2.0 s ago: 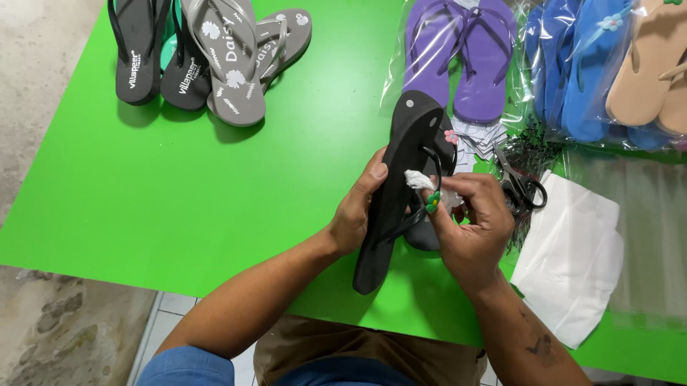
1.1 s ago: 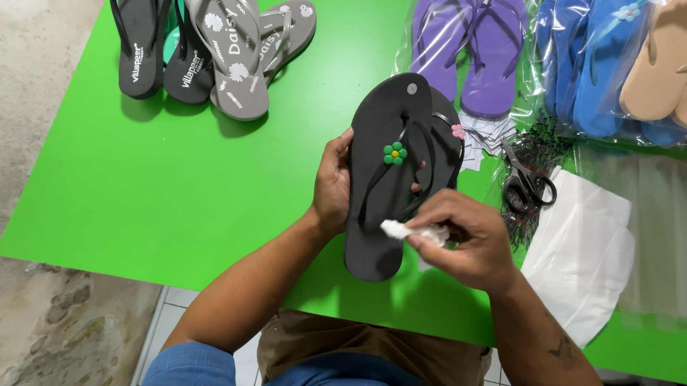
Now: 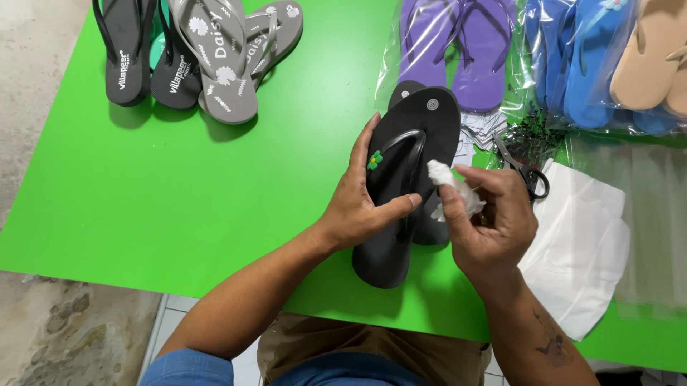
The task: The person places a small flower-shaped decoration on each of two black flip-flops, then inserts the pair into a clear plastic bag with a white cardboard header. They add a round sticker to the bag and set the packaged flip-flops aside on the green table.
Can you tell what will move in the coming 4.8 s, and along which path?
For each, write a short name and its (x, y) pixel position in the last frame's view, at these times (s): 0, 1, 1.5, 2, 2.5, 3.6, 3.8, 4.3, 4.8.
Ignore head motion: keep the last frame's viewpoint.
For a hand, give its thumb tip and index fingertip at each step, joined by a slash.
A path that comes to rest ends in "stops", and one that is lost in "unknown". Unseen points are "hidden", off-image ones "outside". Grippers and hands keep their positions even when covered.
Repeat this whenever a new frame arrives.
black flip-flop with green flower: (404, 184) (345, 138) (365, 150) (381, 146) (352, 165) (357, 153) stops
black flip-flop with pink flower: (432, 198) (432, 198) (432, 198) (432, 198) (432, 198) (432, 198) (432, 198) (413, 162) (412, 162)
crumpled white tissue: (454, 192) (492, 180) (490, 187) (489, 194) stops
left hand: (407, 198)/(370, 109) (356, 134)/(297, 90) (365, 146)/(312, 96) (349, 143)/(324, 94) (303, 160)/(317, 114) (367, 147)/(339, 95) (368, 147)/(341, 96) (361, 152)/(339, 108) (342, 139)/(326, 95)
right hand: (448, 184)/(460, 166) (505, 162)/(509, 159) (506, 174)/(488, 173) (392, 231)/(378, 175) (361, 233)/(380, 172) (413, 180)/(412, 180) (417, 175)/(434, 158) (403, 183)/(440, 145) (606, 96)/(572, 75)

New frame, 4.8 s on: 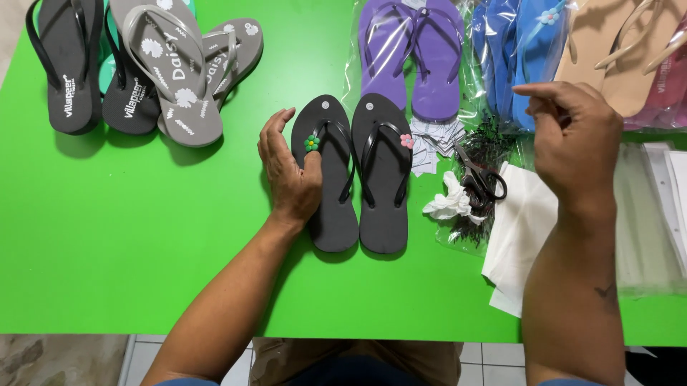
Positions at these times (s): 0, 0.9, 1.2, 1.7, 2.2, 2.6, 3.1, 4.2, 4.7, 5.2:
thin black plastic tag fastener: hidden hidden hidden hidden (410, 195) (365, 164) hidden (364, 158) (363, 171) (354, 155)
left hand: (311, 157)/(292, 115) (307, 150)/(291, 113) (308, 150)/(292, 114) (306, 149)/(289, 113) (359, 170)/(349, 143) (348, 162)/(345, 158) (346, 166)/(339, 148) (348, 163)/(348, 160) (358, 171)/(348, 141) (348, 157)/(343, 145)
right hand: (548, 107)/(518, 89) (505, 93)/(502, 98) (517, 83)/(513, 89) (571, 45)/(577, 45) (389, 161)/(406, 95) (375, 172)/(371, 164) (395, 161)/(396, 154) (380, 157)/(383, 157) (381, 164)/(386, 162) (389, 163)/(400, 155)

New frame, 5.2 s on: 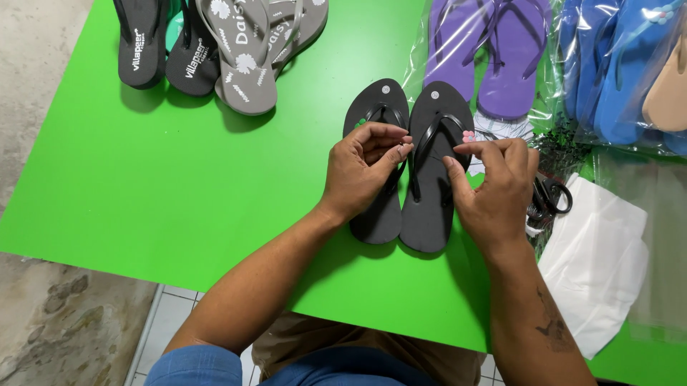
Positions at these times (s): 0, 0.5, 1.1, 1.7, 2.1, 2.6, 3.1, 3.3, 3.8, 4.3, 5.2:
left hand: (407, 145)/(404, 131) (408, 144)/(406, 139) (405, 139)/(400, 132) (414, 146)/(411, 142) (408, 142)/(413, 142) (412, 146)/(417, 146) (413, 147)/(419, 147) (418, 148)/(423, 145) (413, 147)/(416, 149) stops
right hand: (449, 157)/(463, 150) (421, 153)/(426, 153) (445, 145)/(457, 151) (427, 152)/(436, 147) (425, 151)/(432, 148) (423, 150)/(429, 148) (428, 149)/(432, 149) (431, 145)/(432, 147) (422, 152)/(428, 153) stops

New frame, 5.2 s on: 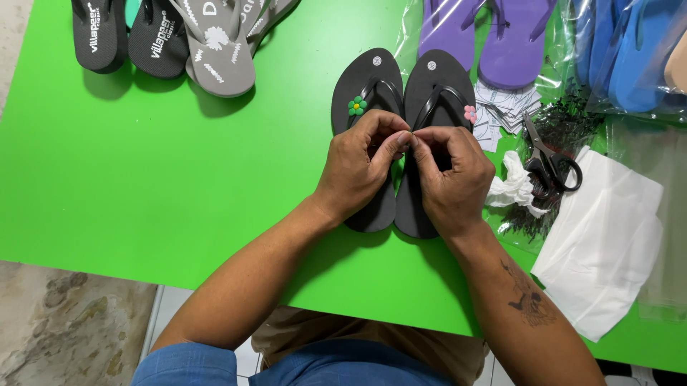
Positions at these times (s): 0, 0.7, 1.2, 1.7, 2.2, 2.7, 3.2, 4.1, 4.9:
black flip-flop with green flower: (368, 139) (368, 139) (368, 139) (368, 139) (368, 139) (368, 139) (366, 141) (366, 46) (366, 53)
black flip-flop with pink flower: (429, 144) (429, 144) (429, 144) (429, 144) (429, 144) (429, 144) (432, 146) (435, 45) (430, 47)
left hand: (402, 129)/(404, 127) (402, 134)/(405, 130) (406, 132)/(404, 131) (405, 130)/(405, 136) (405, 132)/(402, 137) (409, 134)/(404, 132) (423, 139)/(406, 88) (428, 40)/outside (351, 218)/(335, 188)
right hand: (413, 131)/(418, 136) (416, 134)/(417, 137) (418, 133)/(418, 138) (414, 134)/(413, 139) (413, 136)/(413, 142) (416, 136)/(428, 126) (458, 131)/(457, 127) (472, 140)/(476, 138) (675, 188)/outside

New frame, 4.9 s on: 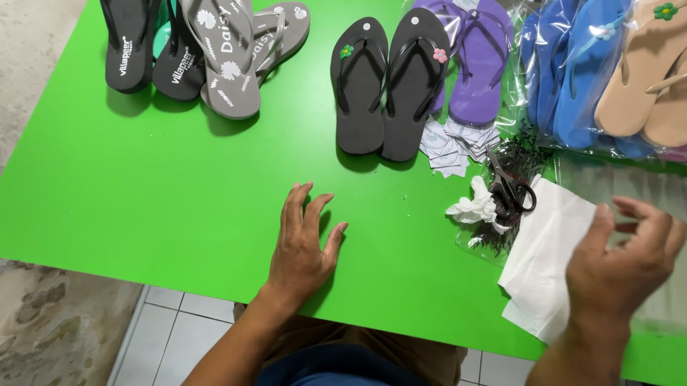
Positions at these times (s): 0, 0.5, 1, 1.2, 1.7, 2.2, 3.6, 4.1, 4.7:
clear plastic bag with white header: (628, 241) (638, 242) (635, 248) (635, 249) (653, 251) (630, 255) (319, 254) (277, 223) (286, 223)
left hand: (342, 226)/(330, 198) (339, 223)/(330, 201) (340, 225)/(331, 204) (342, 227)/(332, 205) (347, 229)/(333, 205) (388, 246)/(387, 230) (218, 201)/(212, 219) (334, 267)/(337, 212) (218, 189)/(155, 155)
right hand: (610, 205)/(625, 205) (588, 246)/(596, 256) (591, 258)/(593, 263) (547, 258)/(586, 255) (594, 254)/(600, 283) (553, 255)/(556, 259) (417, 243)/(439, 288) (348, 254)/(362, 198) (350, 256)/(358, 205)

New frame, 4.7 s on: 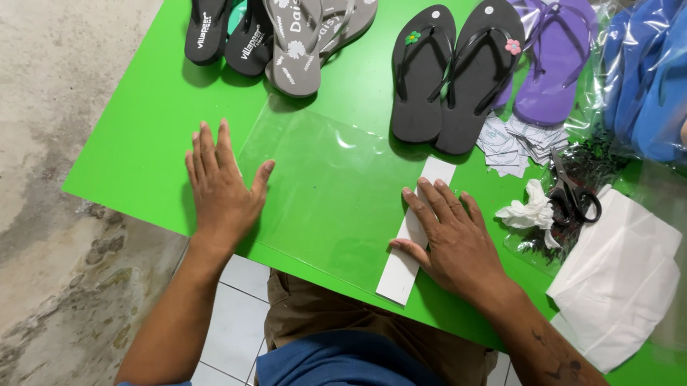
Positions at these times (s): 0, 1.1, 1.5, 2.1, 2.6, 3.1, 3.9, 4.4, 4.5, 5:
black flip-flop with green flower: (421, 75) (450, 31) (466, 48) (457, 55) (468, 50) (469, 53) (468, 59) (533, 97) (544, 114) (541, 153)
black flip-flop with pink flower: (479, 77) (552, 33) (577, 66) (562, 66) (555, 70) (560, 72) (552, 76) (606, 147) (602, 179) (583, 228)
left hand: (273, 163)/(221, 125) (482, 113)/(447, 83) (482, 139)/(459, 120) (476, 132)/(456, 115) (482, 155)/(461, 136) (484, 156)/(464, 139) (484, 158)/(464, 140) (482, 203)/(483, 173) (476, 216)/(479, 188) (459, 234)/(464, 210)
right hand: (391, 244)/(405, 195) (502, 98)/(505, 96) (553, 138)/(544, 135) (550, 135)/(538, 131) (545, 136)/(533, 134) (548, 135)/(534, 133) (540, 140)/(528, 134) outside outside (648, 122)/(643, 160)

